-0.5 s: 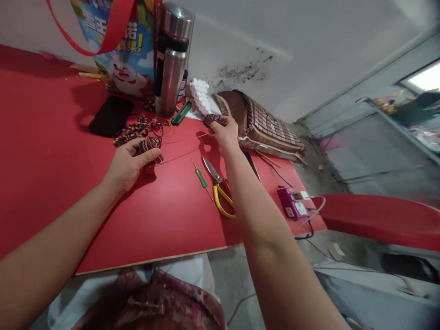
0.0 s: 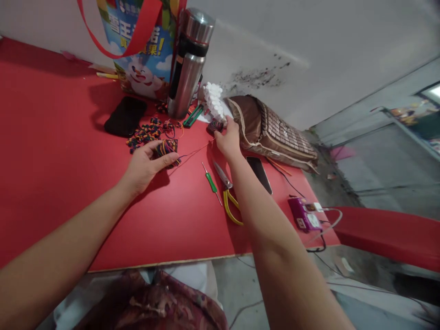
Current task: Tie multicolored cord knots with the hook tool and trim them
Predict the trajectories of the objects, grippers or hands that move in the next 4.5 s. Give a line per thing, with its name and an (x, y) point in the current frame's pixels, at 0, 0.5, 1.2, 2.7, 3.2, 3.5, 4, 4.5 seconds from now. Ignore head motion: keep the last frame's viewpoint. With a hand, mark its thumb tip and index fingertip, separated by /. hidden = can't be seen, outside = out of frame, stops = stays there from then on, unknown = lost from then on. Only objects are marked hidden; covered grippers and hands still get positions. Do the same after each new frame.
dark and yellow cord ball: (167, 148) (174, 153) (211, 142) stops
length of multicolored cord: hidden hidden (175, 155) (178, 158) (178, 140) (167, 157) (176, 157) (180, 152)
left hand: (185, 155)/(172, 149) (182, 142)/(176, 162) (177, 150)/(169, 157) (180, 150)/(182, 147) (153, 132)/(164, 139) (157, 139)/(168, 153) (115, 104)/(134, 141) (48, 98)/(69, 124)
right hand: (215, 132)/(219, 115) (174, 153)/(179, 144) (210, 138)/(211, 143) (210, 145)/(199, 135) (222, 127)/(208, 144) (170, 155)/(171, 139) (203, 141)/(195, 134) (208, 149)/(201, 167)

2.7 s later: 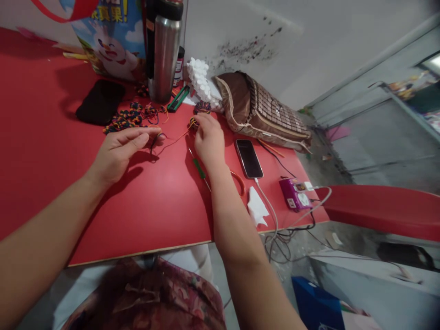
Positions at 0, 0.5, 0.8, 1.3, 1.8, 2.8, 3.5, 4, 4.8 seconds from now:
length of multicolored cord: (156, 143) (155, 123) (144, 143) (152, 141) (159, 136) (152, 156) (160, 153) (159, 154) (164, 159)
left hand: (156, 133)/(160, 130) (122, 114)/(136, 121) (125, 120)/(140, 137) (68, 80)/(97, 124) outside/(22, 109) (120, 112)/(111, 93) (148, 144)/(127, 105) (154, 135)/(141, 113) (132, 154)/(132, 144)
right hand: (196, 130)/(185, 119) (203, 105)/(192, 127) (149, 141)/(151, 123) (178, 120)/(172, 114) (181, 127)/(180, 150) (159, 128)/(160, 151) (161, 128)/(161, 143) (157, 128)/(156, 144) (161, 124)/(160, 138)

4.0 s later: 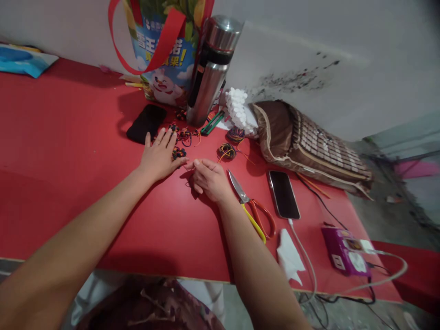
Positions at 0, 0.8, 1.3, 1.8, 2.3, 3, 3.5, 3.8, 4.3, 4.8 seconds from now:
length of multicolored cord: (190, 178) (194, 183) (194, 185) (193, 179) (191, 171) (192, 170) (193, 168) (193, 173) (195, 182) (189, 169)
orange and navy cord knot: hidden (172, 168) (172, 168) (183, 169) (179, 167) (184, 173) (173, 171) (172, 170) (181, 165) hidden
mostly navy cord knot: hidden (187, 155) (187, 155) (187, 155) (187, 155) (187, 155) (187, 155) (187, 155) (199, 156) (182, 164)
left hand: (186, 155)/(177, 133) (163, 170)/(165, 161) (164, 169)/(164, 165) (185, 165)/(181, 165) (179, 167)/(177, 161) (188, 182)/(181, 168) (163, 156)/(146, 143) (163, 159)/(160, 149) (170, 164)/(170, 161) (174, 159)/(173, 156)
right hand: (193, 156)/(187, 166) (196, 151)/(193, 161) (196, 153)/(192, 161) (191, 158)/(189, 166) (192, 158)/(196, 165) (191, 160)/(190, 161) (189, 158)/(188, 159) (170, 175)/(170, 168) (195, 151)/(196, 162) (184, 156)/(189, 173)

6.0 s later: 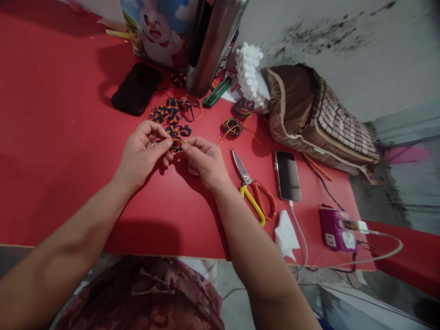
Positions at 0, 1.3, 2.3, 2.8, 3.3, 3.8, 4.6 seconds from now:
length of multicolored cord: (180, 141) (186, 140) (183, 147) (189, 162) (190, 143) (192, 144) (185, 143)
mostly navy cord knot: (176, 145) (180, 142) (170, 141) (165, 136) (176, 142) (180, 143) (182, 144)
left hand: (177, 145)/(166, 138) (175, 133)/(167, 133) (175, 139)/(169, 133) (173, 140)/(167, 130) (181, 150)/(173, 139) (182, 150)/(180, 144) (184, 151)/(183, 141)
right hand: (175, 139)/(182, 147) (179, 137)/(186, 146) (166, 146)/(174, 151) (199, 125)/(196, 133) (171, 141)/(182, 146) (172, 145)/(185, 147) (172, 137)/(186, 151)

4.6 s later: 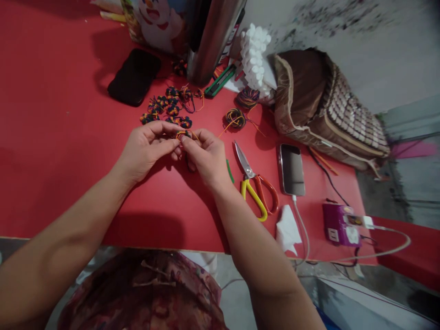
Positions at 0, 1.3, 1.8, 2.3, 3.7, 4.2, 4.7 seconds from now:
length of multicolored cord: (186, 135) (185, 133) (189, 146) (190, 154) (189, 149) (194, 146) (193, 143)
mostly navy cord knot: (183, 136) (177, 135) (179, 134) (176, 140) (175, 145) (159, 136) (175, 148)
left hand: (184, 142)/(183, 133) (181, 140)/(178, 126) (180, 137)/(176, 125) (177, 150)/(178, 129) (172, 142)/(178, 128) (168, 139)/(168, 128) (181, 151)/(187, 144)
right hand: (172, 128)/(186, 143) (177, 130)/(183, 132) (177, 128)/(186, 137) (196, 112)/(194, 130) (172, 149)/(169, 140) (195, 132)/(191, 128) (196, 136)/(188, 137)

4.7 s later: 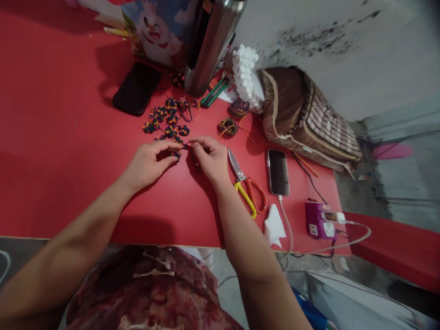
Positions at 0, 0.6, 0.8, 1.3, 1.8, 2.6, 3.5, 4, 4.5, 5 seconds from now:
length of multicolored cord: (190, 149) hidden hidden hidden hidden (180, 160) (180, 158) (176, 152) (176, 144) (182, 152)
orange and navy cord knot: (178, 141) (178, 143) (177, 143) (180, 142) (181, 141) (177, 150) (179, 150) (172, 140) (162, 132) (161, 133)
mostly navy cord knot: (175, 155) (169, 149) (168, 149) (167, 146) (173, 148) (176, 159) (177, 158) hidden hidden hidden
left hand: (180, 157)/(186, 151) (171, 154)/(173, 145) (170, 151)/(175, 145) (154, 135)/(160, 133) (180, 145)/(174, 143) (183, 146)/(171, 156) (185, 145)/(172, 151) (178, 136)/(163, 139) (170, 131)/(151, 135) (167, 130)/(152, 134)
right hand: (193, 143)/(186, 144) (177, 148)/(176, 138) (178, 147)/(177, 142) (181, 148)/(179, 139) (174, 146)/(181, 146) (177, 144)/(186, 153) (180, 142)/(187, 155) (171, 147)/(181, 152) (179, 145)/(182, 160) (189, 130)/(184, 159)

